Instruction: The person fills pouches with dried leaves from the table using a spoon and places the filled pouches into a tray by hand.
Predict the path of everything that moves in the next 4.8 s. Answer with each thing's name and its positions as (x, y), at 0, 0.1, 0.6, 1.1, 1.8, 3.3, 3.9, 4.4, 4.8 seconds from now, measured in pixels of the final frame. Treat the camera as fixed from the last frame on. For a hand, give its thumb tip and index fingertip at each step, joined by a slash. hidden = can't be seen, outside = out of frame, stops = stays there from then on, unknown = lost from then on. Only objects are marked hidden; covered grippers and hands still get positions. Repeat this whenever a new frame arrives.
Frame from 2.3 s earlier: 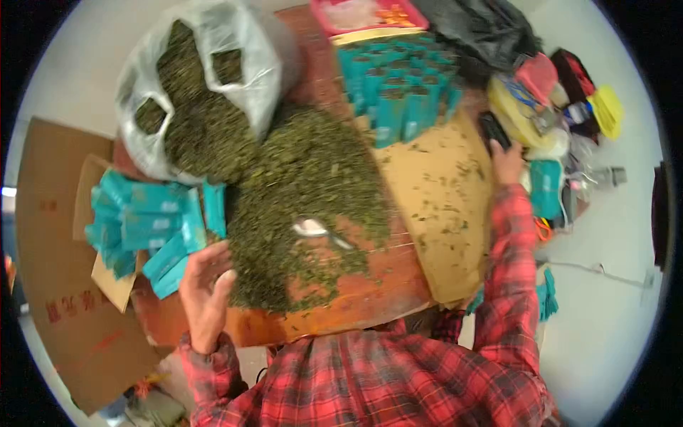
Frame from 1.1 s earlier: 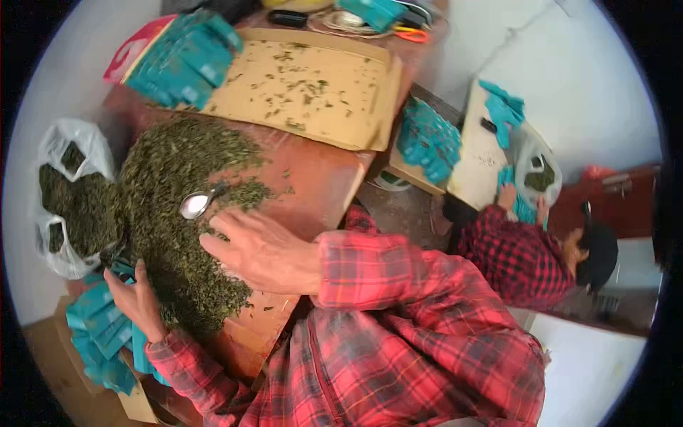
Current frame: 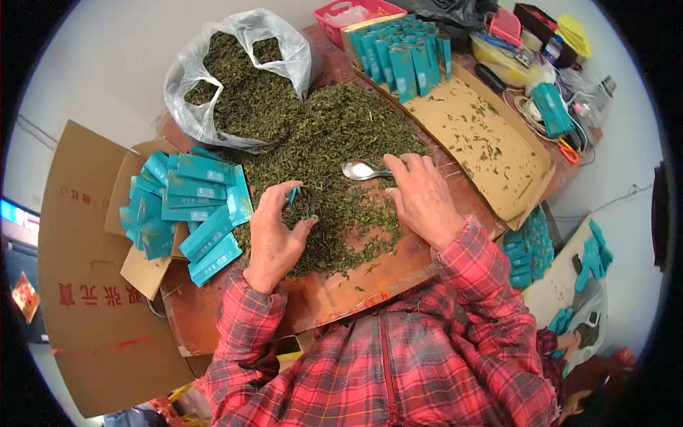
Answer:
metal spoon: (364, 171) (363, 171) (358, 172) (329, 169) (338, 159) (287, 161) (342, 164) (335, 186) (327, 183)
left hand: (309, 217)/(299, 184) (310, 218)/(297, 186) (305, 216)/(292, 184) (301, 216)/(286, 186) (309, 214)/(281, 182) (308, 212)/(284, 181) (303, 210)/(273, 181) stops
right hand: (393, 189)/(392, 162) (391, 186)/(390, 165) (373, 171)/(376, 168) (336, 168)/(337, 165) (357, 155)/(356, 151) (307, 181)/(302, 173) (375, 169)/(364, 164) (347, 182)/(350, 181) (340, 189)/(333, 171)

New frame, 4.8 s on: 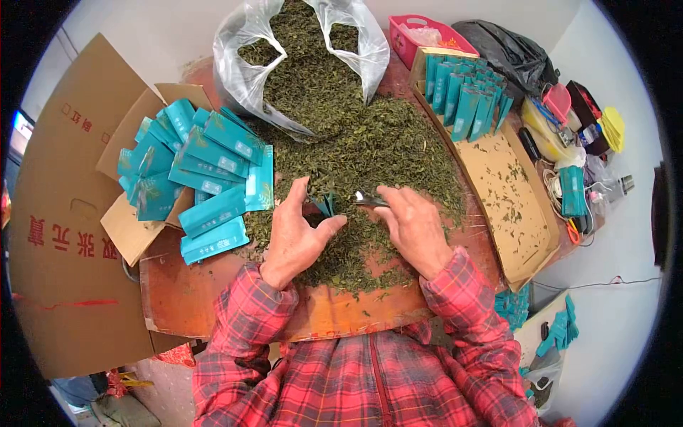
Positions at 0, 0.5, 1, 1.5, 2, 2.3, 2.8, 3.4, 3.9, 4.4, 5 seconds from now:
teal pouch: (321, 205) (337, 207) (386, 217) (434, 215) (481, 193) (512, 135) (502, 118) (501, 119) stops
left hand: (340, 218)/(319, 181) (351, 232)/(332, 183) (378, 258)/(365, 192) (370, 254)/(362, 194) (371, 253)/(361, 194) (364, 249)/(360, 194) (362, 245)/(352, 191) (363, 245)/(357, 190) (294, 251)/(279, 206) (283, 246)/(269, 205) (287, 250)/(272, 206)
right hand: (380, 210)/(381, 191) (348, 232)/(352, 179) (380, 240)/(395, 193) (424, 226)/(448, 196) (471, 207)/(492, 181) (506, 138)/(521, 134) (494, 117)/(512, 115) (492, 121)/(507, 119) (489, 121)/(501, 106) (326, 169)/(316, 135) (237, 154)/(237, 115)

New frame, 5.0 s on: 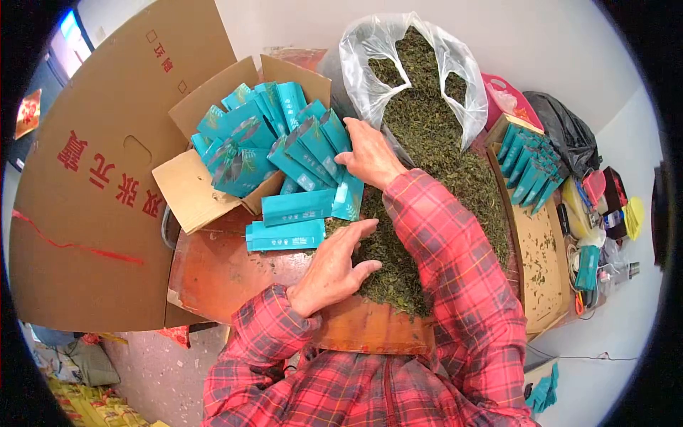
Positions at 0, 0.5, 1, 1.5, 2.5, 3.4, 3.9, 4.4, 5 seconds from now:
metal spoon: (445, 238) (445, 238) (445, 238) (445, 238) (440, 232) (486, 228) (483, 225) stops
teal pouch: (338, 130) (369, 162) (400, 252) (422, 269) (414, 239) (421, 231) stops
left hand: (375, 264)/(374, 221) (369, 251)/(347, 191) (419, 284)/(409, 222) (433, 298)/(429, 247) (420, 262)/(421, 220) (426, 257)/(422, 214) stops
right hand: (339, 159)/(348, 122) (365, 182)/(370, 142) (405, 277)/(412, 241) (444, 295)/(453, 270) (453, 237)/(451, 232) (508, 240)/(505, 236) (504, 230)/(505, 227) (500, 237)/(502, 229) (499, 241)/(503, 240)

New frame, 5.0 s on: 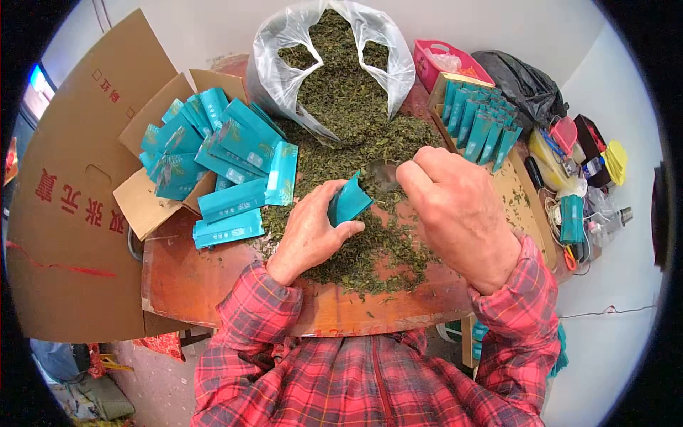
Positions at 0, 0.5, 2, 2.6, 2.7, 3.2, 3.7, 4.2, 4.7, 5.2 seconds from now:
metal spoon: (384, 176) (403, 183) (392, 200) (389, 184) (386, 182) (379, 183) (370, 178) (360, 172) (392, 188) (388, 229)
teal pouch: (346, 199) (343, 197) (331, 202) (336, 203) (336, 202) (339, 202) (339, 202) (339, 202) (332, 199) (331, 194)
right hand: (414, 192)/(416, 189) (442, 194)/(436, 188) (413, 204)/(410, 201) (411, 188)/(415, 185) (411, 187)/(411, 182) (410, 189)/(402, 182) (375, 209)/(379, 208) (387, 204)/(388, 201) (427, 211)/(426, 210) (410, 238)/(411, 234)

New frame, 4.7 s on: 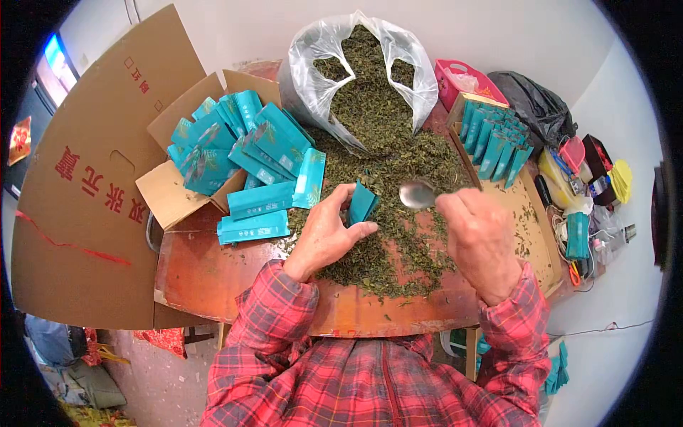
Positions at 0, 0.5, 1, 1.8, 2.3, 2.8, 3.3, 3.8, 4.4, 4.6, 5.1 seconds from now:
metal spoon: (418, 195) (408, 237) (417, 231) (423, 233) stops
teal pouch: (361, 204) (359, 200) (390, 226) (394, 227) (403, 228) (406, 229) (496, 192) (509, 160) (502, 160) stops
left hand: (374, 227)/(360, 192) (371, 222)/(354, 200) (396, 247)/(387, 208) (398, 254)/(390, 218) (399, 253)/(394, 223) (402, 259)/(401, 238) (410, 267)/(410, 216) (403, 267)/(408, 224) (402, 266)/(408, 226) (398, 264)/(403, 223) (283, 218)/(278, 187)
right hand: (450, 216)/(450, 215) (429, 245)/(430, 241) (439, 251)/(438, 241) (447, 263)/(456, 239) (406, 246)/(419, 208) (397, 248)/(413, 219) (483, 199)/(499, 188) (498, 160)/(515, 166) (488, 160)/(507, 166) (490, 158)/(509, 162) (493, 164)/(511, 163)

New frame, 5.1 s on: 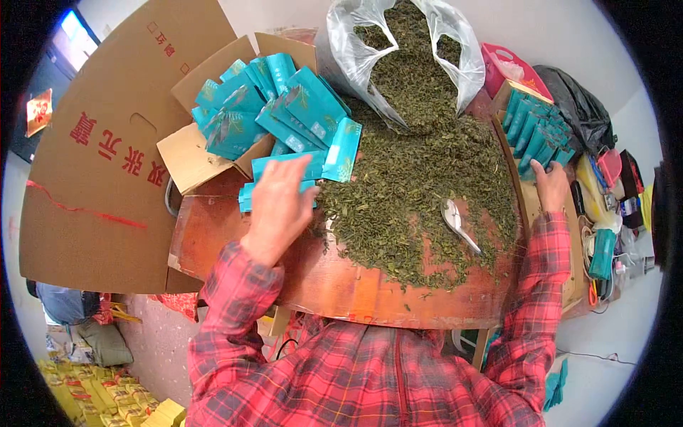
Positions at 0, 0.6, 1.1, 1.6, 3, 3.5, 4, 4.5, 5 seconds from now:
metal spoon: (457, 223) (457, 223) (457, 219) (458, 222) (429, 197) (458, 192) (458, 196) (459, 190) (453, 189)
teal pouch: (341, 149) (350, 139) (357, 143) (378, 178) (386, 191) (394, 193) (401, 196) (401, 198) (405, 200)
left hand: (310, 190)/(307, 156) (358, 169)/(339, 142) (355, 171)/(337, 131) (370, 200)/(371, 158) (378, 211)/(387, 176) (383, 213)/(390, 176) (388, 217)/(397, 176) (388, 219)/(397, 181) (390, 220)/(400, 181)
right hand: (533, 161)/(552, 163) (483, 207)/(492, 184) (472, 231)/(479, 208) (473, 251)/(480, 232) (447, 207)/(447, 202) (488, 210)/(488, 202) (496, 209)/(495, 202) (497, 197)/(493, 192) (483, 207)/(481, 196)

